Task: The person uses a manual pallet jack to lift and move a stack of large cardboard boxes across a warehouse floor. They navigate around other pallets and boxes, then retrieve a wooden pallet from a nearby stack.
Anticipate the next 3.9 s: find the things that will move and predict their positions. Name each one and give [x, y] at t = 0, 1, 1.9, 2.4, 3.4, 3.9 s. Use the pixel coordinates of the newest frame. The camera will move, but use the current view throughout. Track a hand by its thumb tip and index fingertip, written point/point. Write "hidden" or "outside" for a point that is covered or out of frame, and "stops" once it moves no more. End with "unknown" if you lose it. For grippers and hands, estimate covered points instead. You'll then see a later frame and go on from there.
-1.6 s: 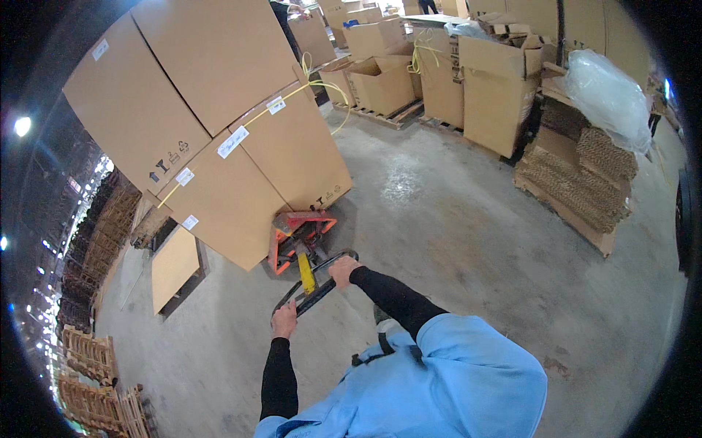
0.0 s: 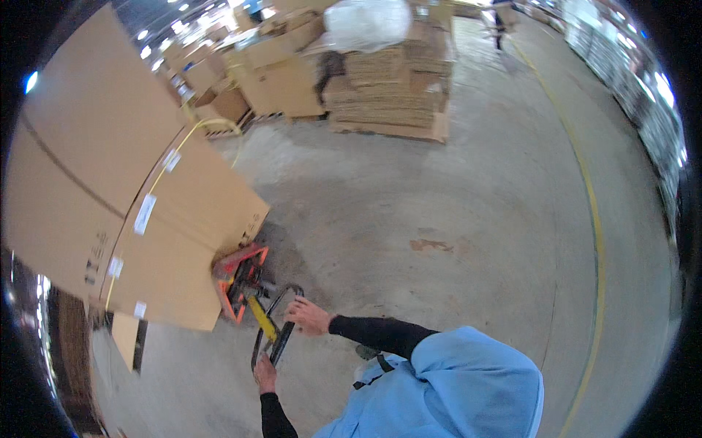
red manual pallet jack: [251, 298] [381, 294] [525, 276] [555, 266] [588, 238] [601, 220]
strapped stack of large cardboard boxes: [132, 208] [260, 209] [481, 199] [531, 199] [558, 151] [575, 139]
left hand: [267, 357]/[263, 359] [404, 297]/[414, 312] [551, 276]/[545, 278] [579, 257]/[575, 258] [617, 232]/[615, 236] [624, 221]/[621, 223]
right hand: [299, 328]/[290, 319] [521, 381]/[520, 383] [596, 306]/[594, 308] [599, 320]/[596, 322] [610, 292]/[608, 295] [609, 297]/[607, 301]

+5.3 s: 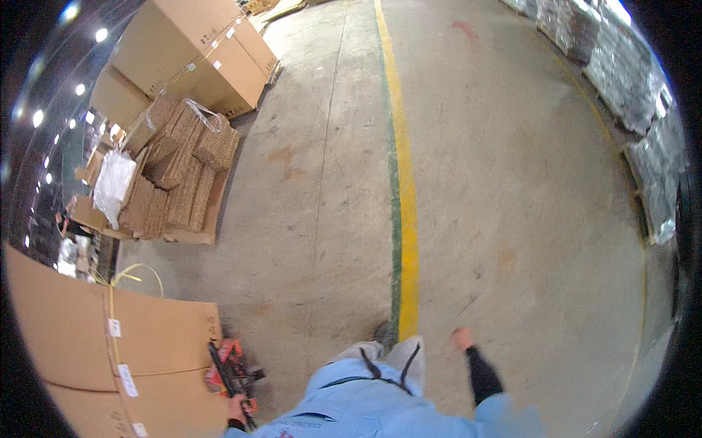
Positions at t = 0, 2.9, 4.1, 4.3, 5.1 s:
red manual pallet jack: [230, 374] hidden hidden [390, 7] outside
strapped stack of large cardboard boxes: [121, 361] hidden hidden outside outside
right hand: [448, 336]/[452, 333] [482, 59]/[483, 63] [426, 15]/[427, 18] [422, 15]/[423, 17] [399, 6]/[401, 7]

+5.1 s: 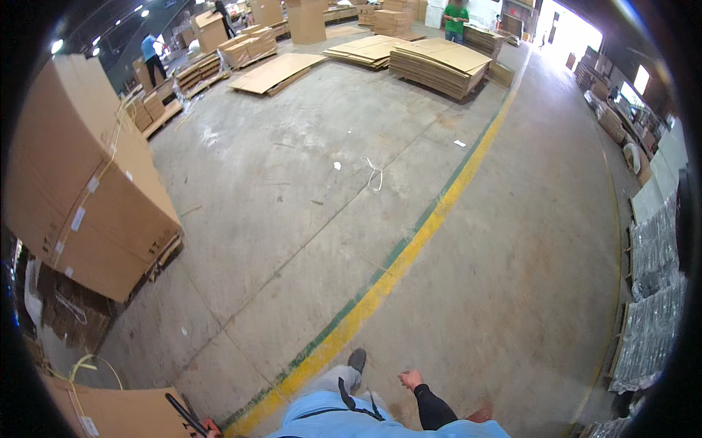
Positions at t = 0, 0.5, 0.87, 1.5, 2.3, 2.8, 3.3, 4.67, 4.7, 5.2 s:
red manual pallet jack: [197, 425] [230, 356] [251, 267] [316, 172] [364, 122] [387, 81] [408, 65] [422, 41] [419, 41] [361, 56]
strapped stack of large cardboard boxes: [115, 413] [121, 342] [159, 247] [245, 139] [321, 85] [355, 34] [384, 20] [383, 11] [378, 10] [311, 34]
left hand: [209, 410]/[210, 414] [248, 330]/[248, 335] [284, 249]/[283, 256] [335, 167]/[334, 173] [367, 121]/[365, 126] [389, 84]/[393, 85] [418, 67]/[417, 73] [452, 48]/[453, 52] [456, 50]/[454, 54] [451, 48]/[447, 56]
right hand: [399, 374]/[402, 374] [429, 279]/[430, 283] [442, 213]/[443, 216] [442, 156]/[443, 160] [447, 118]/[448, 121] [421, 82]/[421, 84] [388, 60]/[385, 63] [401, 33]/[404, 39] [400, 33]/[403, 38] [382, 35]/[377, 31]

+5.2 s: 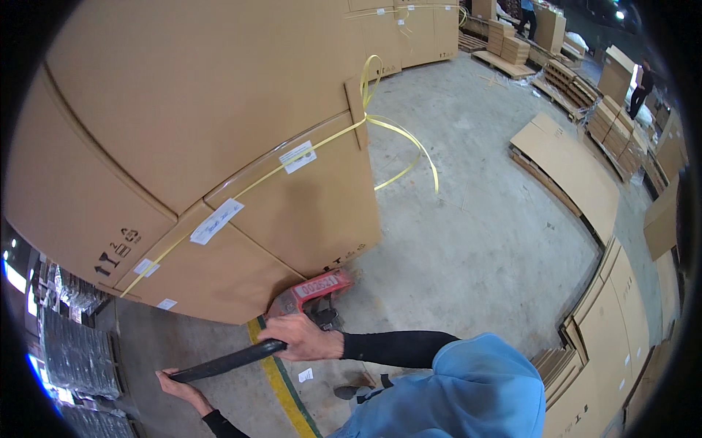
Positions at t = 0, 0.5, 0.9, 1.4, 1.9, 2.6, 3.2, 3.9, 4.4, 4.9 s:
red manual pallet jack: [307, 307] [261, 292] [205, 286] [215, 299] [254, 364] [288, 344] [267, 332] [247, 297] [239, 261] [253, 249]
strapped stack of large cardboard boxes: [214, 186] [210, 183] [179, 192] [179, 199] [185, 229] [319, 192] [339, 182] [335, 178] [355, 161] [337, 187]
left hand: [157, 372]/[174, 374] [151, 335]/[163, 343] [205, 344]/[211, 359] [203, 339]/[203, 348] [177, 361]/[182, 373] [143, 346]/[140, 344] [132, 318]/[127, 312] [139, 260]/[136, 256] [151, 205]/[147, 198] [192, 165]/[191, 160]
right hand: [274, 350]/[265, 337] [245, 268]/[235, 252] [229, 218]/[224, 208] [219, 216]/[218, 208] [212, 234]/[214, 224] [218, 243]/[216, 229] [226, 249]/[229, 242] [232, 223]/[236, 216] [238, 212]/[244, 203] [271, 201]/[272, 197]

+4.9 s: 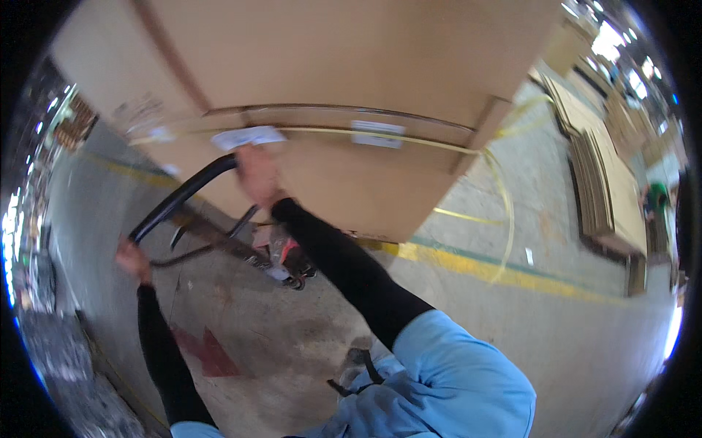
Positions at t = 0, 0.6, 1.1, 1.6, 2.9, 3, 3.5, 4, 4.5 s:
red manual pallet jack: [261, 261] [221, 278] [220, 284] [230, 264] [234, 239] [234, 233] [241, 235] [253, 229] [245, 218]
strapped stack of large cardboard boxes: [296, 115] [243, 124] [208, 119] [215, 108] [272, 77] [275, 81] [269, 91] [266, 78] [248, 90]
left hand: [128, 240]/[124, 236] [160, 184]/[160, 185] [168, 192]/[176, 194] [167, 189]/[180, 190] [174, 192]/[188, 192] [173, 198]/[187, 197] [178, 226]/[187, 220] [183, 223]/[193, 216] [188, 199]/[198, 192]
right hand: [243, 167]/[242, 158] [279, 173]/[286, 166] [309, 191]/[326, 187] [324, 200]/[343, 205] [354, 281]/[357, 284] [352, 276]/[354, 278] [368, 233]/[373, 239] [395, 221]/[407, 224] [351, 246]/[360, 251]

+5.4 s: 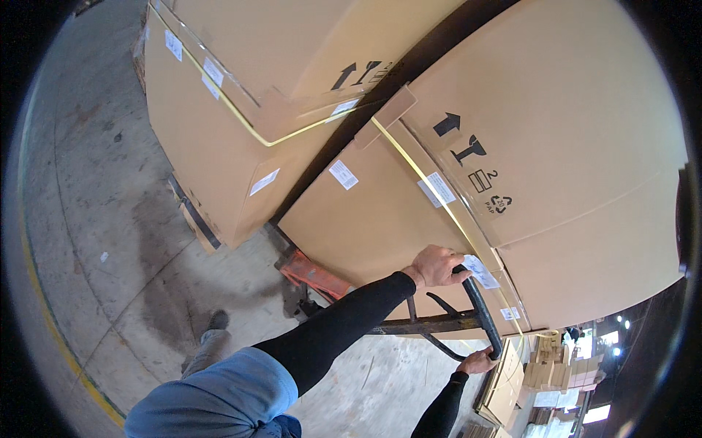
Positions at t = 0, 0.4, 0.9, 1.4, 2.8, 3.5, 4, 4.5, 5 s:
red manual pallet jack: [318, 293] [327, 299] [315, 296] [310, 293] [391, 350] outside outside outside outside
strapped stack of large cardboard boxes: [494, 224] [477, 214] [489, 218] [493, 224] [486, 260] [516, 369] [519, 383] [513, 390] [529, 406]
left hand: [468, 274]/[456, 265] [466, 315]/[454, 307] [463, 289]/[449, 282] [461, 271]/[458, 263] [426, 299]/[414, 301] outside outside outside outside
right hand: [495, 346]/[492, 348] [490, 343]/[493, 341] [490, 347]/[489, 350] [482, 364]/[482, 367] [462, 380]/[466, 381] outside outside outside outside

